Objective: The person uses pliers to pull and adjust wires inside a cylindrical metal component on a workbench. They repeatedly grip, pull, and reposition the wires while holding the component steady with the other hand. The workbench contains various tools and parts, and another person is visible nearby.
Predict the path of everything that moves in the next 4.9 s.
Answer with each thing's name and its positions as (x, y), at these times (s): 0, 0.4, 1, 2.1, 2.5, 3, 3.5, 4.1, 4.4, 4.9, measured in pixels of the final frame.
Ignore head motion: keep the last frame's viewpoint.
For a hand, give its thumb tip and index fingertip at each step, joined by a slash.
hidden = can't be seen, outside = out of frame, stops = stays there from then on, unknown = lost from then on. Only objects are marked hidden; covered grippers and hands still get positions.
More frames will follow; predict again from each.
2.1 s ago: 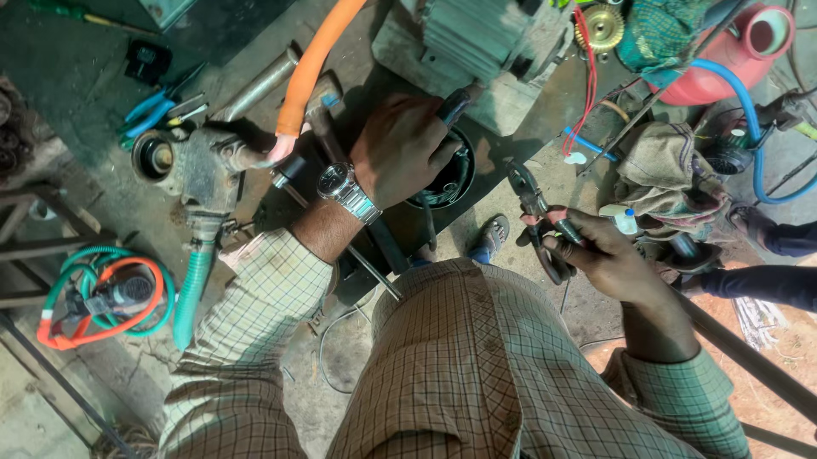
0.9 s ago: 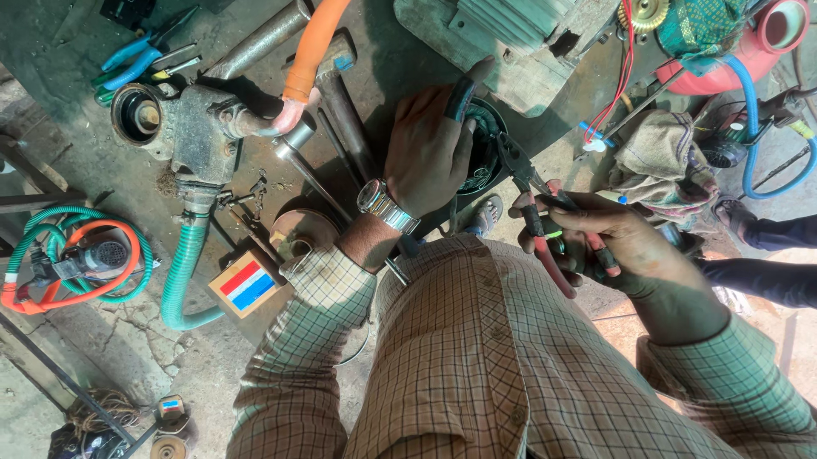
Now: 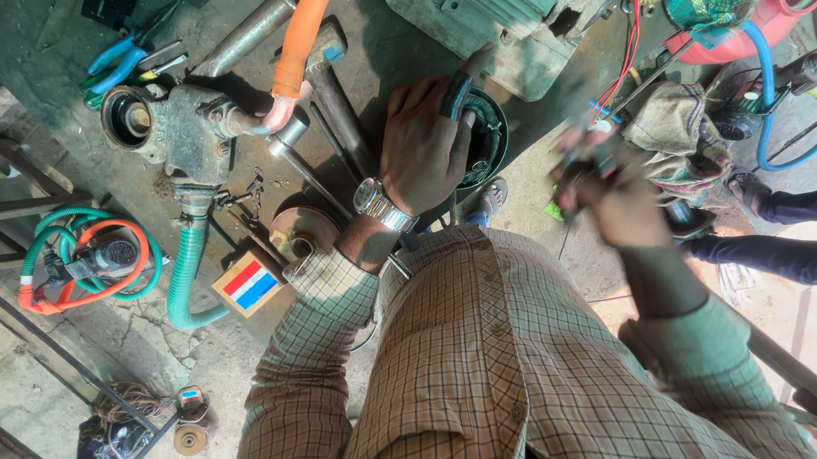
pink-handled pliers: (582, 166) (560, 173) (584, 116) (595, 102) (560, 146) (556, 164) (558, 166) (619, 129) (644, 102) (656, 93)
cylindrical metal motor stator with wire windings: (470, 138) (471, 131) (481, 107) (528, 127) (517, 139) (515, 129) (509, 124) (515, 119) (526, 117) (533, 120)
left hand: (469, 114)/(477, 53) (482, 118)/(467, 40) (501, 83)/outside (543, 101)/(536, 42) (559, 114)/(557, 67) (518, 105)/(513, 10) (534, 115)/outside (513, 91)/outside (525, 87)/outside (532, 87)/(527, 12)
right hand: (567, 178)/(567, 150) (562, 195)/(545, 181) (611, 145)/(626, 142) (661, 165)/(606, 127) (592, 194)/(589, 184) (523, 194)/(527, 170) (551, 195)/(541, 165) (656, 166)/(647, 133) (673, 118)/(706, 116) (671, 110)/(676, 97)

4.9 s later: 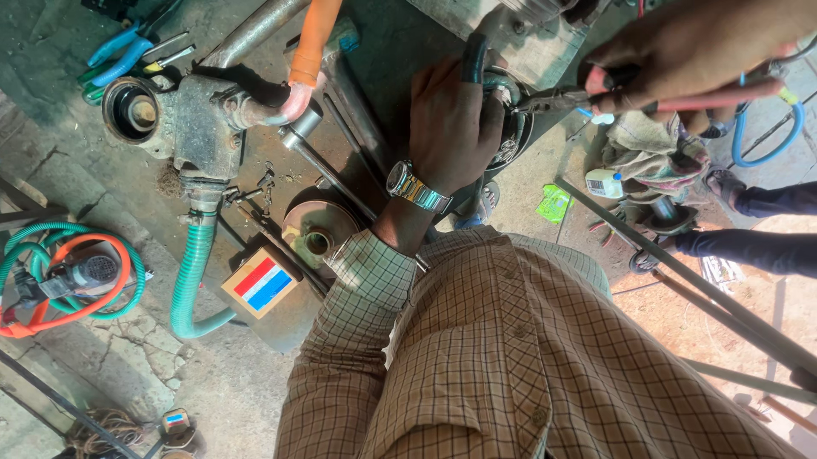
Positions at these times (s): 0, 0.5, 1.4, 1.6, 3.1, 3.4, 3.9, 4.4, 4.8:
pink-handled pliers: (600, 96) (564, 140) (540, 147) (554, 129) (588, 114) (584, 114) (600, 143) (564, 122) (581, 111)
cylindrical metal motor stator with wire windings: (498, 121) (489, 118) (477, 126) (474, 118) (496, 118) (496, 111) (505, 123) stops
left hand: (495, 93)/(486, 31) (488, 98)/(484, 22) (497, 102)/(522, 55) (472, 97)/(477, 36) (491, 74)/(490, 47) (484, 73)/(487, 55) (512, 91)/(510, 55) (497, 80)/(493, 42) (490, 79)/(488, 23)
right hand: (612, 109)/(618, 99) (555, 165)/(569, 145) (537, 172)/(521, 153) (582, 155)/(557, 109) (630, 142)/(621, 117) (627, 142)/(605, 112) (639, 178)/(644, 157) (620, 139)/(618, 132) (612, 129)/(602, 113)

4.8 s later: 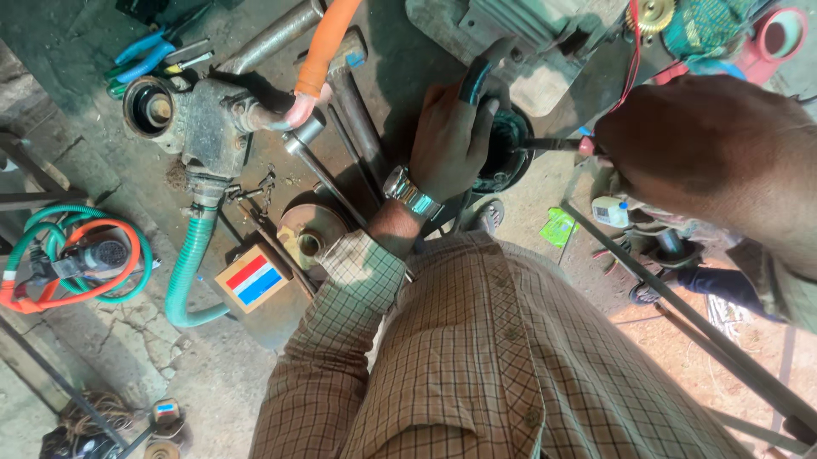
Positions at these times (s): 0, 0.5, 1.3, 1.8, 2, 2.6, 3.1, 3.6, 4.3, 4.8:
pink-handled pliers: (574, 145) (658, 118) (596, 196) (582, 199) (581, 188) (545, 183) (547, 183) (549, 185) (543, 191) (548, 184)
cylindrical metal motor stator with wire windings: (498, 145) (498, 148) (483, 155) (471, 152) (470, 152) (464, 150) (460, 154) (460, 153) (465, 156) (473, 149)
left hand: (491, 106)/(492, 55) (484, 105)/(494, 61) (479, 138)/(503, 102) (440, 144)/(436, 92) (436, 152)/(429, 109) (472, 188)/(466, 163) (445, 137)/(399, 71) (443, 131)/(402, 66) (476, 141)/(447, 46) (503, 200)/(493, 171)
right hand: (602, 165)/(595, 148) (668, 139)/(667, 131) (579, 219)/(580, 198) (568, 214)/(559, 197) (568, 213)/(559, 193) (545, 214)/(534, 193) (547, 213)/(536, 195) (549, 216)/(539, 195) (542, 220)/(533, 201) (544, 209)/(533, 193)

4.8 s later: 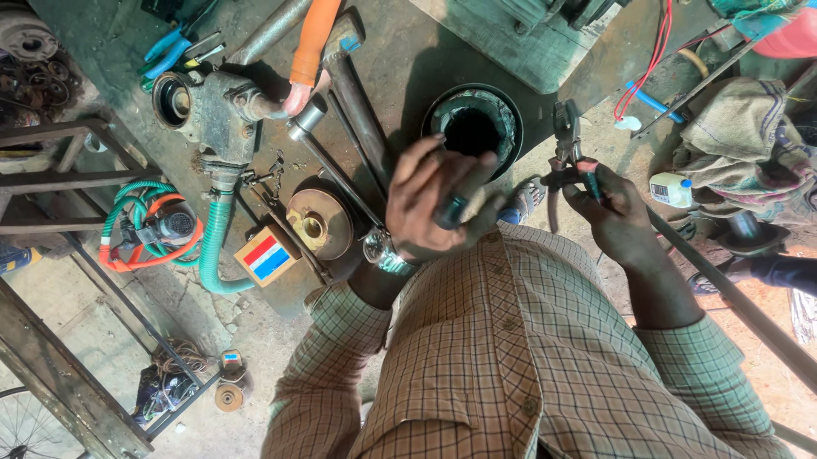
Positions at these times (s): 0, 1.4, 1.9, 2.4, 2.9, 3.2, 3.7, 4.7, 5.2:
pink-handled pliers: (568, 163) hidden (478, 106) (478, 106) (478, 106) (478, 106) (478, 106) (478, 106) (461, 103)
cylindrical metal motor stator with wire windings: (471, 131) (418, 168) (431, 173) (454, 173) (456, 180) (465, 186) (464, 187) (456, 170) (391, 130)
left hand: (506, 184)/(488, 154) (338, 161)/(314, 116) (363, 160)/(347, 117) (377, 157)/(373, 125) (379, 154)/(379, 115) (389, 153)/(391, 117) (393, 141)/(396, 108) (400, 120)/(401, 96) (368, 120)/(285, 73)
right hand: (566, 190)/(556, 173) (527, 140)/(500, 117) (494, 194)/(484, 160) (517, 164)/(502, 135) (513, 169)/(498, 133) (499, 170)/(484, 137) (497, 171)/(487, 143) (458, 202)/(482, 123) (474, 144)/(485, 90)

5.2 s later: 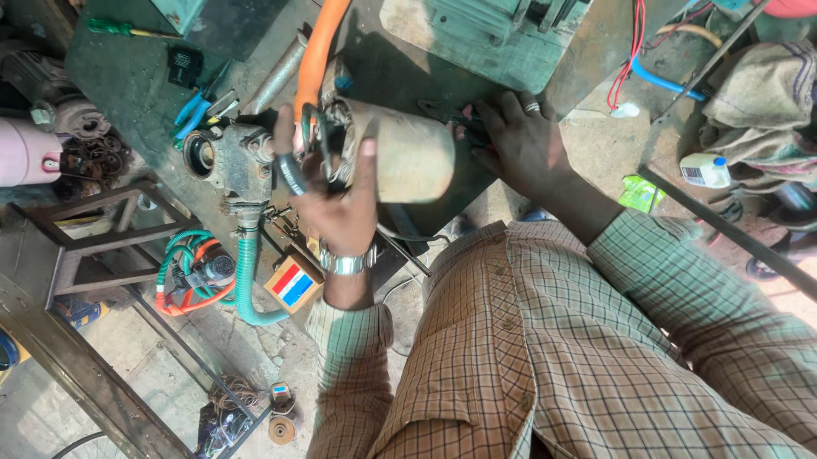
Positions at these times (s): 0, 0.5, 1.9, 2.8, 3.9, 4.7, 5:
pink-handled pliers: (457, 117) (566, 154) (561, 178) (566, 126) (562, 160) (548, 153) (548, 158)
cylindrical metal motor stator with wire windings: (389, 153) (425, 136) (446, 142) (437, 142) (434, 142) (447, 140) (452, 141)
left hand: (367, 148)/(288, 118) (476, 138)/(458, 109) (469, 143)/(447, 100) (501, 190)/(491, 157) (473, 176)/(468, 162) (476, 156)/(459, 107) (483, 159)/(456, 108)
right hand: (477, 154)/(479, 102) (581, 182)/(574, 164) (566, 200)/(554, 197) (530, 173)/(547, 136) (580, 178)/(562, 150) (586, 153)/(567, 101) (568, 161)/(570, 105)

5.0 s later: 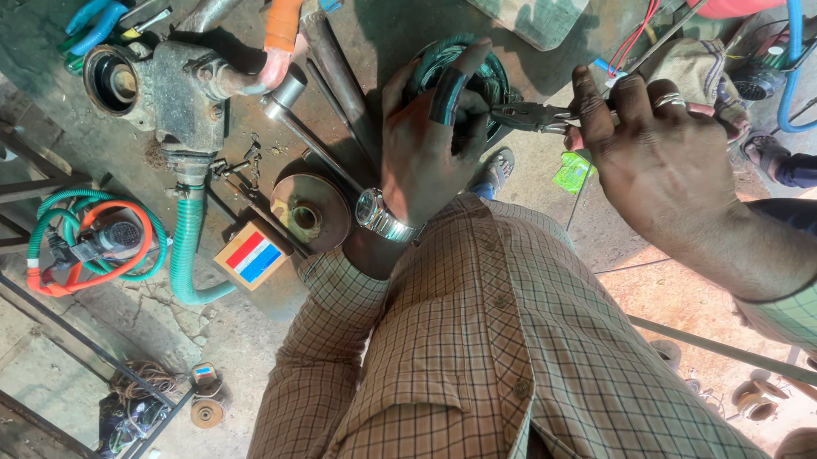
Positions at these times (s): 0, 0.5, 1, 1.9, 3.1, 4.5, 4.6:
pink-handled pliers: (562, 121) (549, 126) (540, 145) (536, 117) (506, 145) (531, 93) (530, 93)
left hand: (483, 117)/(478, 50) (473, 117)/(464, 51) (466, 115)/(455, 50) (461, 111)/(436, 18) (455, 118)/(434, 43) (436, 108)/(450, 45) (438, 108)/(452, 44)
right hand: (575, 126)/(590, 64) (583, 135)/(578, 77) (553, 157)/(543, 129) (561, 127)/(554, 67) (512, 163)/(512, 141) (589, 83)/(544, 33) (596, 79)/(542, 28)

